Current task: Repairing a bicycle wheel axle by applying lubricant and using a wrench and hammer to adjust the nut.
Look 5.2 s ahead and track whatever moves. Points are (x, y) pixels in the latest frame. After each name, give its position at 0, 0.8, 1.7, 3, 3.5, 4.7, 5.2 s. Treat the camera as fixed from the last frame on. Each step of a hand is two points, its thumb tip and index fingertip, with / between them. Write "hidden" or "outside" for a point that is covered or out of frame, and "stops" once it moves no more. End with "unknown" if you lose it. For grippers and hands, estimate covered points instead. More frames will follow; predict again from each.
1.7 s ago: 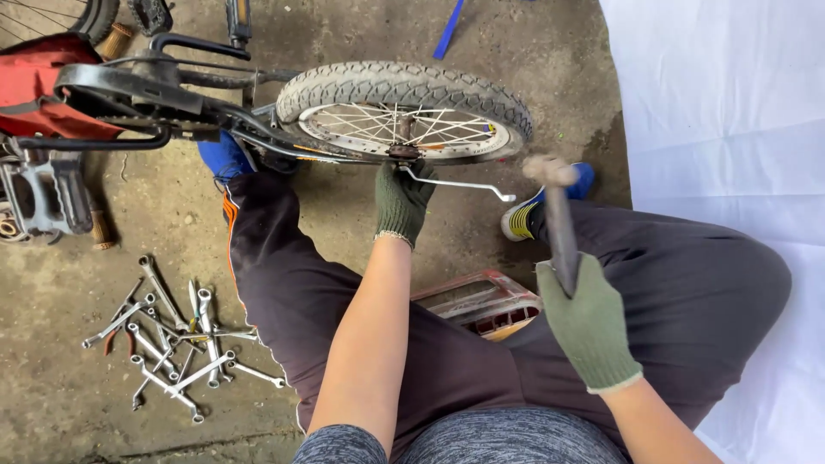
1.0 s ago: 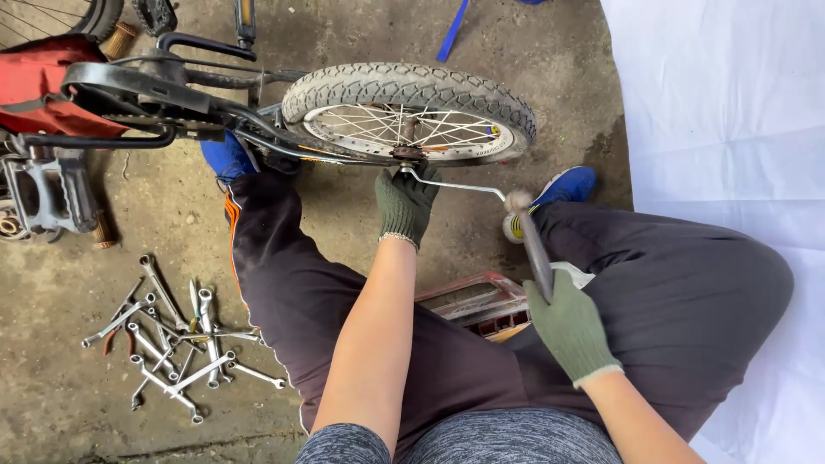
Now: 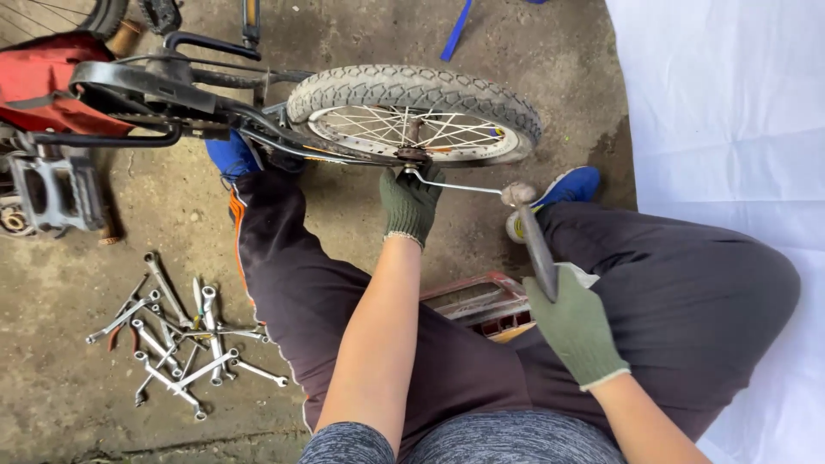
ball-peen hammer: (532, 236) (628, 202) (581, 210) (586, 210) (640, 202) (572, 213) (586, 203)
left hand: (388, 166)/(413, 157) (390, 162)/(414, 150) (444, 171)/(435, 171) (473, 170)/(469, 177) (473, 172)/(470, 176) (465, 165)/(466, 173) (463, 163)/(470, 171)
right hand: (523, 285)/(550, 280) (589, 275)/(602, 273) (568, 275)/(587, 256) (562, 267)/(590, 263) (582, 269)/(621, 267) (550, 262)/(576, 259) (558, 258)/(589, 258)

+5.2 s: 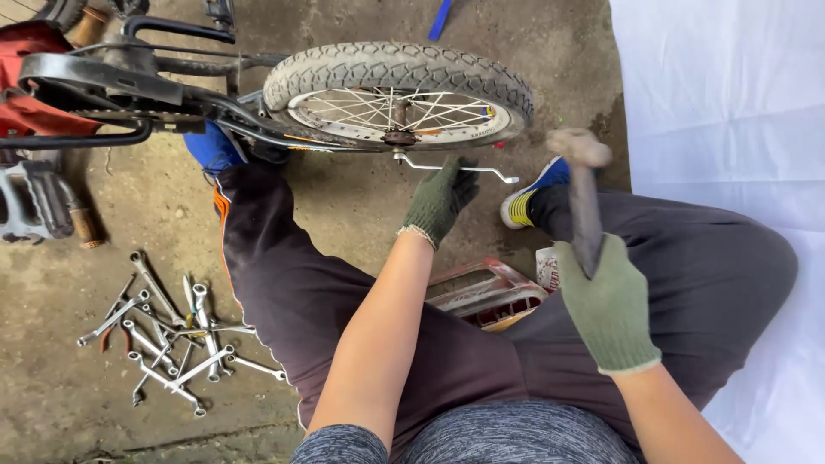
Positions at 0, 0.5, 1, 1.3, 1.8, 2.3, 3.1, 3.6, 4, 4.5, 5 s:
ball-peen hammer: (583, 196) (591, 202) (550, 211) (594, 206) (544, 210) (535, 206) (607, 171) (527, 167) (479, 194) (543, 172) (524, 173)
silver offset ring wrench: (456, 169) (457, 167) (460, 165) (461, 163) (457, 158) (456, 159) (462, 176) (454, 202) (441, 209) (459, 220) (478, 230)
left hand: (457, 155)/(464, 162) (455, 151)/(465, 156) (456, 152)/(468, 157) (454, 147)/(470, 153) (457, 144)/(468, 153) (454, 149)/(467, 153) (461, 167)/(470, 172) (458, 191)/(468, 189) (453, 201)/(452, 204) (472, 234)/(483, 206) (481, 241)/(478, 237)
right hand: (555, 253)/(586, 252) (554, 249)/(585, 251) (541, 257)/(570, 259) (561, 252)/(591, 254) (546, 253)/(569, 258) (531, 258)/(554, 260) (567, 222)/(593, 230) (496, 233)/(517, 219) (482, 239)/(501, 236) (483, 226)/(508, 214) (482, 229)/(506, 219)

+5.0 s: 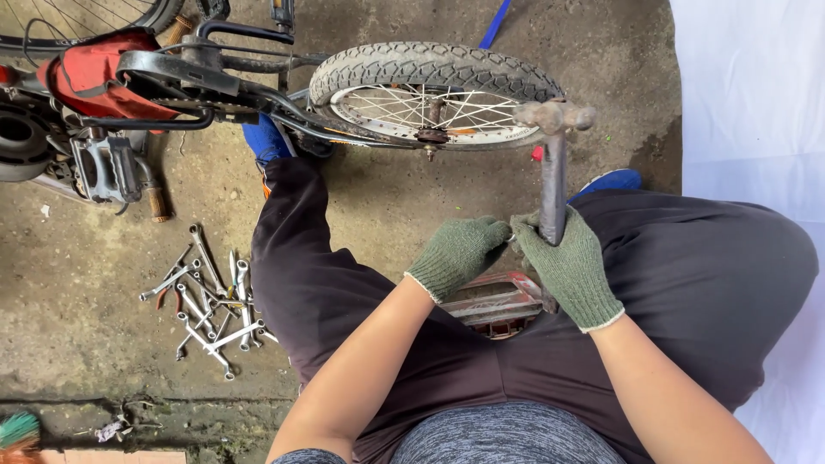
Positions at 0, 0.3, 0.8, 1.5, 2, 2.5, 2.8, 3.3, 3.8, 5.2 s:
ball-peen hammer: (554, 178) (516, 183) (544, 182) (538, 199) (535, 201) (530, 197) (516, 203) (478, 206) (457, 196) (407, 186)
silver offset ring wrench: (503, 232) (503, 244) (442, 204) (390, 170) (382, 157) (371, 157) (369, 154) (356, 150) stops
left hand: (505, 243)/(502, 240) (502, 257)/(501, 257) (454, 208)/(453, 192) (354, 132)/(388, 142) (339, 124)/(378, 135) (312, 128)/(355, 145) (307, 127)/(348, 142) (323, 118)/(318, 119) (336, 113)/(328, 117) (283, 94)/(291, 108)
right hand: (506, 230)/(531, 223) (506, 244)/(521, 232) (529, 227)/(550, 211) (531, 233)/(548, 225) (529, 238)/(546, 223) (525, 234)/(539, 223) (509, 239)/(526, 230) (486, 247)/(499, 236) (469, 244)/(479, 226) (412, 217)/(428, 223)

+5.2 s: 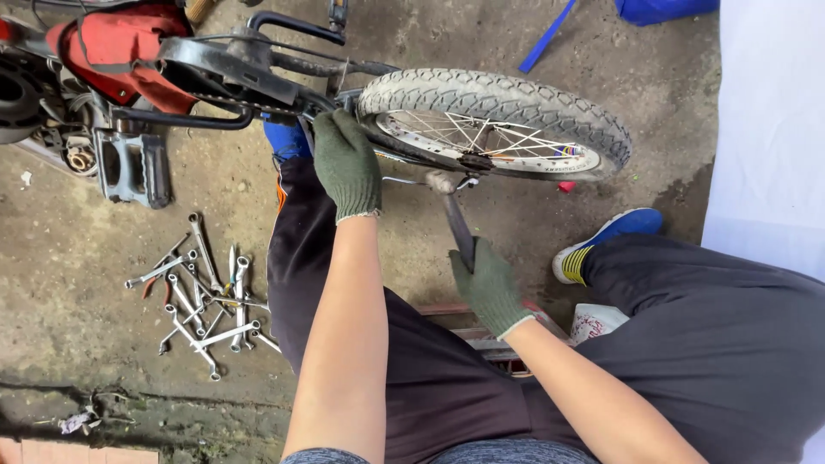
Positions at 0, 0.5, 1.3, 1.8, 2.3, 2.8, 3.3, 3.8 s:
ball-peen hammer: (454, 218) (456, 224) (452, 216) (469, 208) (455, 221) (476, 220) (453, 222) (432, 215)
left hand: (342, 110)/(344, 122) (333, 109)/(330, 118) (338, 110)/(333, 114) (349, 111)/(346, 110) (355, 117)/(358, 113) (356, 116)/(355, 116) (352, 115)/(356, 117) (351, 113)/(357, 108)
right hand: (456, 251)/(471, 259) (454, 254)/(468, 268) (447, 255)/(459, 260) (454, 255)/(468, 251) (442, 264)/(460, 261) (447, 252)/(462, 252) (443, 254)/(457, 252) (449, 249)/(460, 249)

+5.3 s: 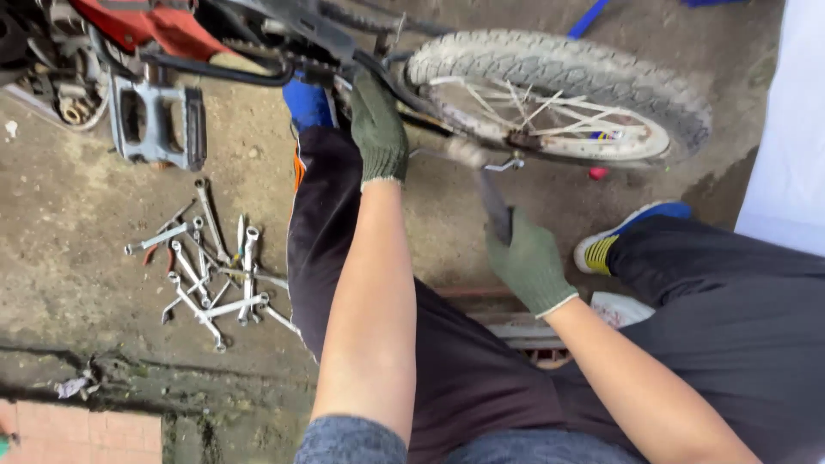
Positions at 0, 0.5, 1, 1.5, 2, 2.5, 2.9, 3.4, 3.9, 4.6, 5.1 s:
ball-peen hammer: (485, 188) (483, 186) (470, 185) (483, 163) (470, 194) (466, 197) (462, 200) (468, 203) (478, 211) stops
left hand: (364, 78)/(367, 63) (359, 81)/(370, 65) (317, 59)/(331, 74) (394, 135)/(386, 108) (403, 114)/(401, 134) (399, 115)/(401, 137) (400, 115)/(406, 135) (399, 116)/(406, 136) (399, 124)/(410, 139) stops
right hand: (490, 228)/(504, 218) (481, 232)/(493, 225) (481, 224)/(497, 219) (486, 215)/(499, 214) (468, 226)/(490, 228) (475, 231)/(493, 218) (475, 237)/(483, 233) (481, 242)/(491, 233) (495, 243)/(508, 237) (497, 232)/(503, 235) (501, 244)/(511, 233)

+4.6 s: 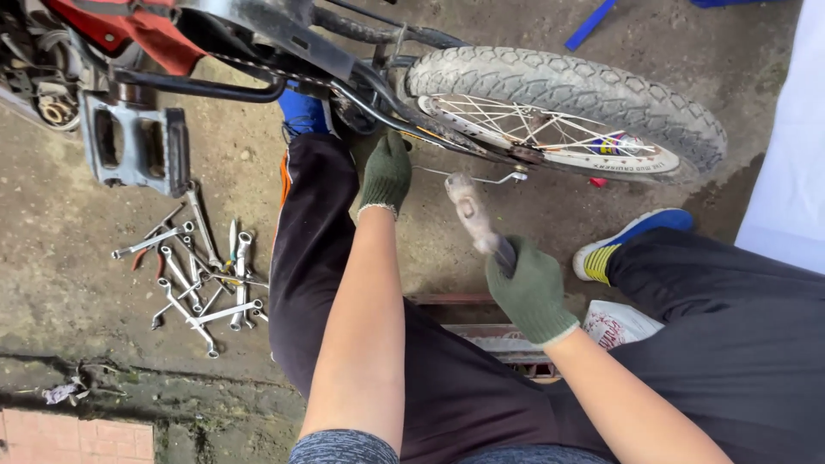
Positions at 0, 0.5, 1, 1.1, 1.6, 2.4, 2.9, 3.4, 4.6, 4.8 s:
ball-peen hammer: (483, 229) (483, 228) (482, 230) (484, 219) (487, 230) (494, 233) (428, 255) (422, 266) (413, 264) (427, 264)
silver offset ring wrench: (462, 177) (467, 180) (460, 184) (461, 177) (460, 184) (576, 217) (598, 213) hidden (547, 221) (560, 232)
left hand: (399, 133)/(407, 149) (400, 139)/(410, 153) (399, 142)/(413, 158) (403, 143)/(414, 162) (403, 148)/(415, 166) (481, 191)/(463, 215) (440, 214)/(429, 221) (428, 222)/(420, 228) (425, 230)/(416, 232) (443, 225)/(432, 228)
right hand: (499, 251)/(505, 254) (502, 261)/(513, 249) (503, 266)/(512, 258) (505, 258)/(516, 247) (509, 257)/(516, 245) (493, 272)/(504, 272) (556, 235)/(561, 239) (580, 177)/(578, 186) (523, 235)/(523, 232) (527, 240)/(522, 233)

